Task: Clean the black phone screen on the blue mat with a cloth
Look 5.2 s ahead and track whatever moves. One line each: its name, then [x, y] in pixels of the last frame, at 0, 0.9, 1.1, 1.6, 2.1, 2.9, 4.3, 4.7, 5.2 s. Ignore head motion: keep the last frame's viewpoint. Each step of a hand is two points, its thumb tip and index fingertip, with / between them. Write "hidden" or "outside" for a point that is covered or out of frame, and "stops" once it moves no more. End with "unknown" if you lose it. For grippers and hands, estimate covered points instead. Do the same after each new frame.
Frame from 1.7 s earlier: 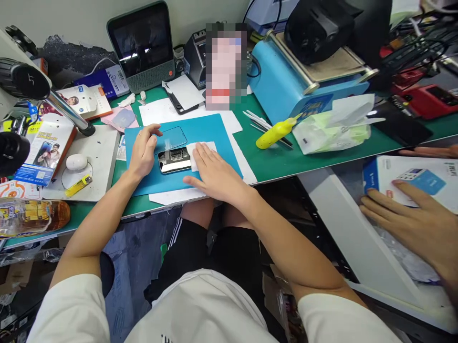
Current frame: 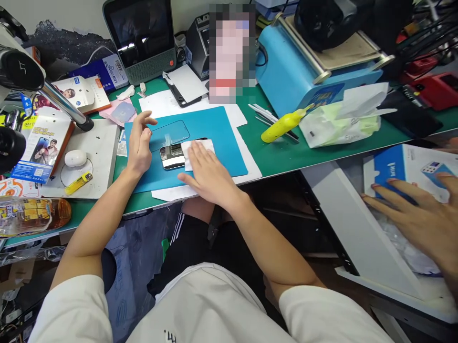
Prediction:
white cleaning cloth: [197, 152] [203, 148] [200, 145] [201, 146] [204, 149] [202, 154] [174, 153] [200, 153] [181, 158]
left hand: [148, 127]/[155, 112] [154, 131]/[160, 116] [152, 134]/[161, 120] [156, 144]/[164, 142] [158, 142]/[166, 142] [182, 174]/[181, 151] [168, 151]/[177, 138] [170, 146]/[178, 139] [171, 144]/[179, 140]
right hand: [172, 172]/[184, 145] [181, 170]/[194, 145] [178, 166]/[191, 141] [182, 168]/[192, 142] [183, 174]/[194, 146] [191, 167]/[191, 150] [152, 197]/[161, 155] [182, 186]/[186, 152] [166, 202]/[169, 161]

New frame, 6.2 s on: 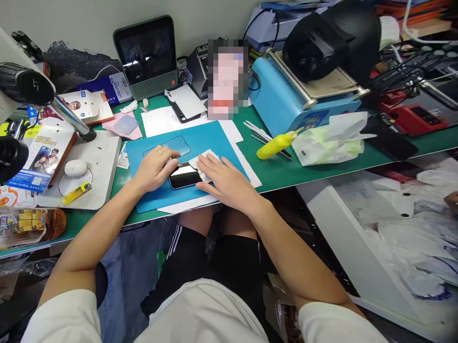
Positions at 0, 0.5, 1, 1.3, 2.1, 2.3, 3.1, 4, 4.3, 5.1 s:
white cleaning cloth: [204, 163] [205, 161] [206, 164] [176, 167] [212, 178] [213, 177] [177, 178] [193, 165] [184, 168] [198, 168]
left hand: [177, 160]/[180, 161] [175, 157]/[179, 157] [174, 156]/[180, 152] [165, 155]/[173, 140] [169, 155]/[177, 146] [170, 157]/[178, 147] [167, 162]/[177, 145] [165, 155]/[175, 147] [161, 150]/[174, 144] [153, 147]/[167, 141]
right hand: [196, 184]/[195, 163] [195, 180]/[197, 160] [192, 185]/[196, 161] [155, 199]/[162, 166] [200, 206]/[204, 174] [185, 205]/[206, 171] [161, 216]/[165, 177] [178, 169]/[188, 141] [170, 175]/[179, 144] [183, 173]/[190, 144]

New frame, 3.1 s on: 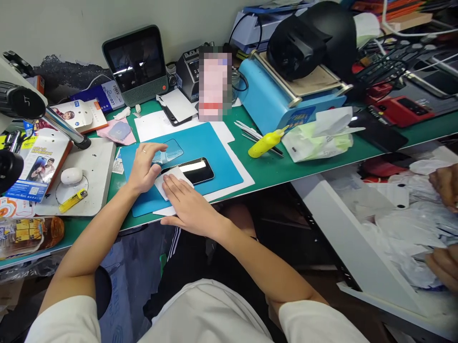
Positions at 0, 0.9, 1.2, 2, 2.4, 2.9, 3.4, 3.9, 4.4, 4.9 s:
white cleaning cloth: [171, 181] [187, 168] [178, 171] [192, 170] [176, 171] [165, 183] [179, 170] [194, 175] [168, 186] [160, 182]
left hand: [158, 167]/[169, 150] [156, 161]/[168, 151] [152, 155]/[166, 148] [143, 153]/[159, 146] [145, 156]/[161, 147] [144, 153]/[158, 147] [143, 150]/[159, 146] [139, 148]/[156, 144] [137, 147]/[156, 147] [131, 146]/[152, 144]
right hand: [157, 219]/[160, 181] [172, 172]/[181, 145] [164, 179]/[172, 148] [177, 176]/[183, 147] [160, 172]/[169, 145] [152, 196]/[152, 161] [163, 175]/[170, 147] [178, 179]/[178, 151] [154, 196]/[156, 165] [140, 191]/[147, 157]

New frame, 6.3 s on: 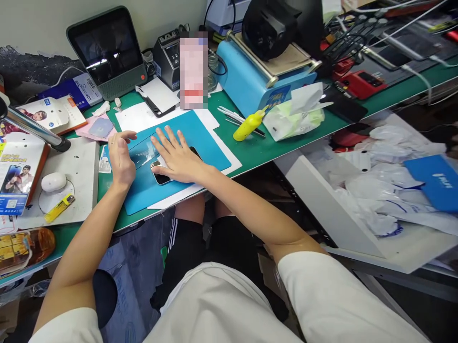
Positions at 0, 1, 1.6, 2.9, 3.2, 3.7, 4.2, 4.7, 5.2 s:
white cleaning cloth: [162, 162] [180, 162] [186, 165] [162, 164] [162, 166] [157, 166] [158, 172] [168, 173] [174, 170]
left hand: [117, 138]/[136, 137] [122, 141]/[140, 142] [127, 142]/[145, 145] [126, 147]/[147, 147] [125, 149]/[146, 144] [122, 146]/[143, 146] [122, 145]/[142, 146] [123, 146]/[138, 136] [125, 145]/[138, 137]
right hand: [147, 169]/[149, 138] [170, 165]/[178, 174] [179, 168]/[185, 175] [157, 170]/[163, 175] [156, 173]/[163, 179] [153, 174]/[160, 178] [151, 178]/[157, 183] [161, 179]/[167, 184] [167, 175]/[173, 181]

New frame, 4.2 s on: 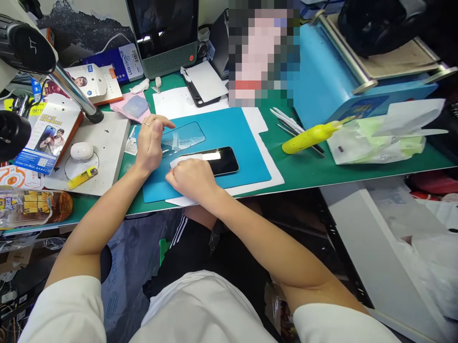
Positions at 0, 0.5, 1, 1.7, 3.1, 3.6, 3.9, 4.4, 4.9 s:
white cleaning cloth: [183, 162] [194, 165] [201, 163] [217, 146] [198, 163] [223, 160] [221, 148] [185, 150] [186, 158]
left hand: [157, 122]/[176, 129] [159, 124]/[174, 117] [161, 123]/[174, 118] [171, 126]/[180, 122] [167, 121]/[175, 125] [170, 123]/[177, 126] [172, 123]/[180, 126] stops
right hand: [175, 167]/[179, 173] [185, 169]/[189, 177] [193, 167]/[196, 175] [218, 149]/[219, 160] [188, 169]/[190, 178] [216, 166]/[220, 180] [215, 156]/[218, 168] [179, 156]/[182, 162] [177, 165]/[179, 173]

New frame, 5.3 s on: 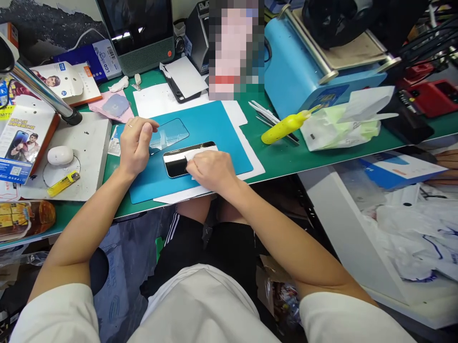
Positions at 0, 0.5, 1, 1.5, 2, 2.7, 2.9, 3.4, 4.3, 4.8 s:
white cleaning cloth: [198, 161] [200, 144] [175, 151] [196, 159] [200, 143] [171, 156] [183, 159] [198, 143] [185, 160] [197, 142]
left hand: [148, 125]/[159, 133] [154, 126]/[163, 134] [152, 126]/[162, 134] [148, 124]/[159, 133] [152, 124]/[163, 134] [150, 121]/[160, 132] [150, 122]/[160, 131] [150, 121]/[161, 132] [148, 121]/[158, 131] [158, 127]/[155, 122]
right hand: [192, 161]/[195, 171] [196, 146]/[201, 157] [161, 158]/[167, 166] [189, 164]/[194, 174] [195, 148]/[201, 159] [161, 167]/[166, 175] [175, 168]/[179, 176] [195, 147]/[199, 157] [178, 169]/[182, 178] [194, 146]/[197, 155]

